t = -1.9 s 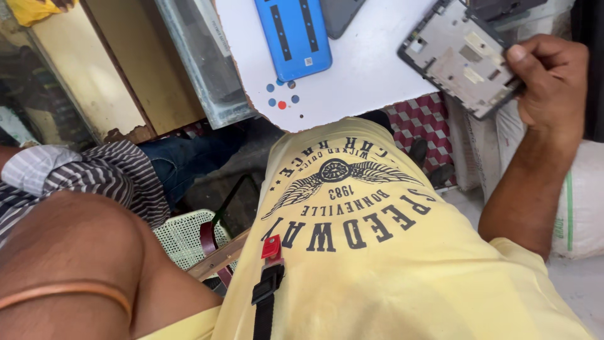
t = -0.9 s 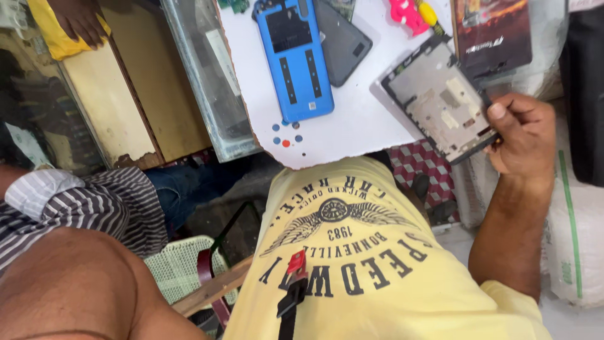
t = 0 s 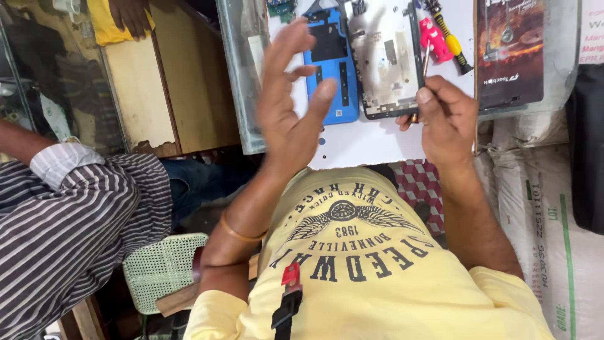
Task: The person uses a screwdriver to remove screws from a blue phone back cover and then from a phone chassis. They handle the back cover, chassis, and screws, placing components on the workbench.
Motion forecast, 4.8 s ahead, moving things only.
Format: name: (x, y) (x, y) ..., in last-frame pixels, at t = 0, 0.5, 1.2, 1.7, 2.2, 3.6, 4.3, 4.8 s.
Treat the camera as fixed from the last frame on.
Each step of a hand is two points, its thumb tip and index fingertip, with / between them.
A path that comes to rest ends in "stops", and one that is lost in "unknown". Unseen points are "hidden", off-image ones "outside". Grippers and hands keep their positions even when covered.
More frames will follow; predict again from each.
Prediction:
black and silver phone chassis: (384, 55) (364, 60) (322, 76) (320, 88) (338, 106) (348, 101) (353, 104) (346, 102)
copper precision screwdriver: (422, 80) (404, 111) (427, 87) (427, 98) (410, 86) (423, 92) (418, 87) (416, 86)
left hand: (335, 87)/(300, 42) (384, 100)/(346, 35) (271, 49)/(344, 28) (281, 52)/(343, 27) (315, 73)/(358, 35) (330, 90)/(359, 23) (337, 100)/(373, 37) (321, 92)/(371, 39)
right hand: (424, 92)/(409, 87) (379, 129)/(389, 115) (422, 99)/(427, 91) (424, 100)/(428, 95) (406, 94)/(410, 78) (422, 99)/(423, 90) (412, 95)/(416, 83) (410, 97)/(414, 85)

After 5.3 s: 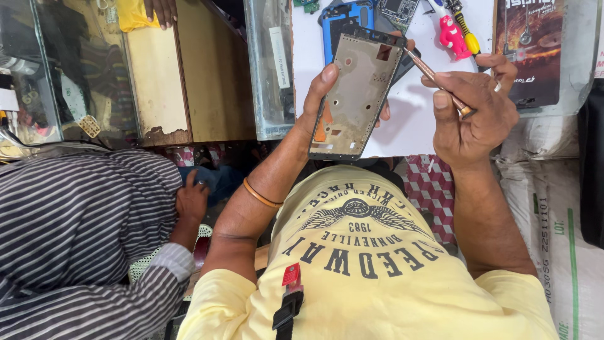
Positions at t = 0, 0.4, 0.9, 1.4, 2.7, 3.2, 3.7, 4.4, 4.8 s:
black and silver phone chassis: (357, 93) (358, 94) (360, 99) (358, 99) (370, 108) (357, 102) (356, 104) (360, 104) (362, 113)
copper precision screwdriver: (438, 82) (440, 82) (440, 81) (430, 86) (447, 99) (441, 109) (434, 128) hidden hidden
left hand: (331, 74)/(388, 63) (331, 73)/(386, 72) (338, 81)/(389, 65) (338, 83)/(391, 65) (391, 156)/(394, 61) (374, 136)/(394, 61) (374, 137)/(393, 66) (384, 139)/(384, 63) (389, 144)/(384, 63)
right hand: (436, 90)/(438, 77) (440, 90)/(441, 79) (440, 88)/(443, 79) (431, 92)/(432, 72) (444, 92)/(443, 74) (438, 105)/(433, 90) (425, 116)/(420, 100) (423, 120)/(419, 104) (421, 123)/(416, 105)

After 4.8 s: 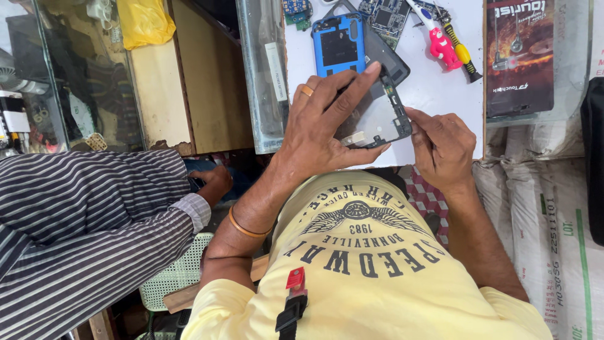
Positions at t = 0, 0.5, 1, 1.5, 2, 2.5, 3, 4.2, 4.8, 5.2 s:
black and silver phone chassis: (353, 118) (353, 115) (343, 133) (344, 136) (348, 141) (349, 141) (332, 140) (353, 116) stops
copper precision screwdriver: hidden (417, 126) (432, 117) (413, 113) (409, 115) (403, 115) (423, 125) (440, 97) (435, 89) (435, 89)
left hand: (382, 147)/(371, 69) (381, 149)/(363, 70) (322, 111)/(361, 65) (321, 113)/(363, 71) (333, 124)/(372, 84) (345, 125)/(371, 85) (306, 114)/(361, 83) (374, 119)/(373, 54) stops
right hand: (416, 125)/(409, 108) (414, 124)/(408, 107) (422, 114)/(427, 96) (409, 112)/(409, 99) (409, 121)/(409, 113) (405, 125)/(397, 109) (416, 121)/(419, 111) (426, 103)/(461, 81) (423, 95)/(453, 71) (423, 94)/(455, 72)

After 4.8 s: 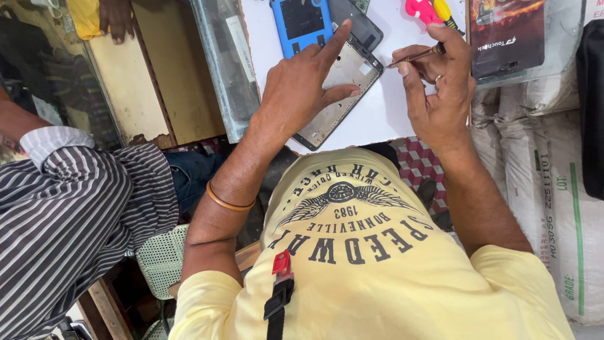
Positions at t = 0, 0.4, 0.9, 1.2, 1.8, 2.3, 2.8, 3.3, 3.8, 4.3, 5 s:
black and silver phone chassis: (333, 93) (333, 92) (333, 93) (333, 91) (335, 79) (312, 109) (305, 95) (304, 90) (321, 115) (323, 120) (331, 118)
copper precision screwdriver: (416, 57) (415, 57) (415, 57) (413, 61) (400, 62) (422, 94) (401, 121) (402, 115) (398, 99) (399, 99) hidden
left hand: (358, 96)/(344, 22) (359, 97)/(344, 22) (359, 96)/(344, 22) (358, 93)/(341, 18) (358, 81)/(335, 7) (329, 137)/(339, 145) (324, 122)/(325, 143) (331, 126)/(337, 131) (330, 120)/(326, 92) (322, 125)/(326, 92) (322, 133)/(335, 92)
right hand: (404, 65)/(434, 35) (404, 64)/(435, 35) (403, 63)/(435, 33) (400, 63)/(426, 50) (396, 66)/(416, 62) (418, 79)/(423, 64) (387, 98)/(382, 99) (380, 93)/(380, 91) (371, 96)/(372, 84) (376, 85)/(376, 72) (374, 81)/(379, 81)

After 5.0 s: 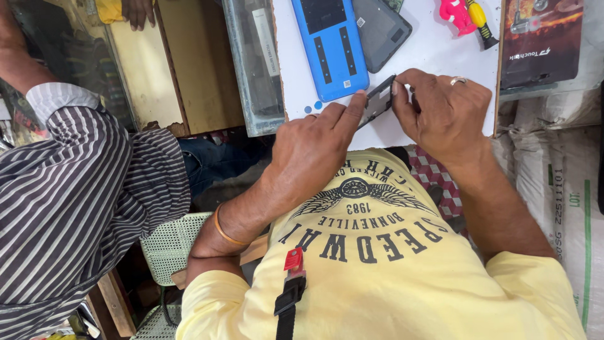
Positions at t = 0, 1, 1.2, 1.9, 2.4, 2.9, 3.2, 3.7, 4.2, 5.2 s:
black and silver phone chassis: (351, 115) (347, 116) (349, 107) (392, 40) (399, 43) (424, 59) (407, 115) (378, 83) (384, 69) (405, 83)
copper precision screwdriver: hidden hidden hidden (416, 95) (426, 108) (501, 107) (500, 102) (470, 54) (414, 144) (503, 60)
left hand: (341, 130)/(357, 90) (353, 97)/(361, 88) (348, 85)/(353, 60) (378, 92)/(381, 5) (400, 88)/outside (414, 127)/(422, 3) (409, 155)/(424, 48) (370, 181)/(383, 46) outside (370, 119)/(379, 82)
right hand: (398, 80)/(403, 81) (405, 91)/(418, 88) (409, 95)/(421, 91) (396, 92)/(408, 84) (399, 109)/(411, 99) (462, 108)/(478, 91) (473, 82)/(494, 77) (433, 59)/(445, 59) (390, 141)/(404, 134) (483, 43)/(503, 40)

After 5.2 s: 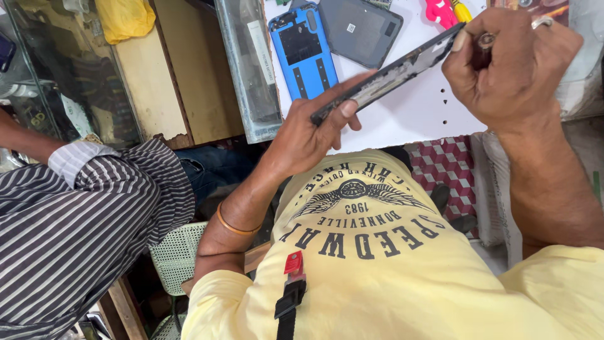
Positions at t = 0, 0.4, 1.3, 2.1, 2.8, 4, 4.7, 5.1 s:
black and silver phone chassis: (389, 76) (363, 78) (364, 96) (364, 81) (379, 90) (396, 99) (367, 84) (368, 96)
copper precision screwdriver: (483, 45) (505, 43) (464, 50) (462, 67) (452, 61) (486, 76) (473, 62) (453, 47)
left hand: (357, 113)/(365, 78) (324, 101)/(343, 98) (314, 98)/(349, 124) (323, 98)/(349, 115) (364, 122)/(363, 120) (402, 127)/(381, 76) (369, 78)/(362, 46) (416, 119)/(396, 73)
right hand: (462, 30)/(480, 25) (464, 39)/(474, 30) (431, 39)/(430, 32) (446, 32)/(437, 33) (428, 46)/(423, 46) (467, 66)/(478, 47) (462, 58)/(493, 24) (440, 49)/(474, 11)

